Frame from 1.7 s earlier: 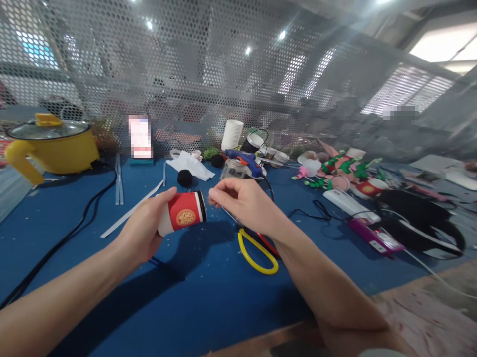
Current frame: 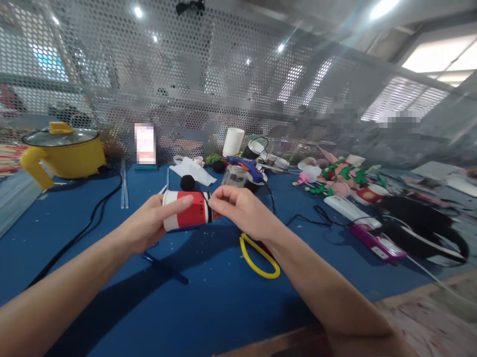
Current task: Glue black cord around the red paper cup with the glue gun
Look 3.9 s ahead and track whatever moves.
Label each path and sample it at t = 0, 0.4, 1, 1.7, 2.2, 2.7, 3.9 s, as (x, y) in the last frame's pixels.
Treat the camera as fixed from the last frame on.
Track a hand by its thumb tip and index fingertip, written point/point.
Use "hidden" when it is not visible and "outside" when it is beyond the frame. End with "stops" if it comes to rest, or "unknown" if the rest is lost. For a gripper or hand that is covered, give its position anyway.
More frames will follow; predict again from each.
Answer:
black cord: (207, 207) (210, 215) (204, 221) (203, 219) (201, 216) stops
blue hot glue gun: (247, 167) (247, 167) (247, 167) (249, 161) (254, 197) (244, 223) (246, 228)
left hand: (198, 200)/(200, 209) (205, 217)/(205, 222) (201, 209)/(199, 219) (199, 208)/(195, 219) (196, 204)/(187, 220) (192, 199)/(180, 218) (191, 202)/(182, 217)
right hand: (208, 202)/(212, 209) (216, 198)/(203, 205) (231, 183)/(225, 177) (244, 166)/(246, 171) (241, 214)/(239, 215) (235, 235)/(235, 222) (237, 238)/(244, 241)

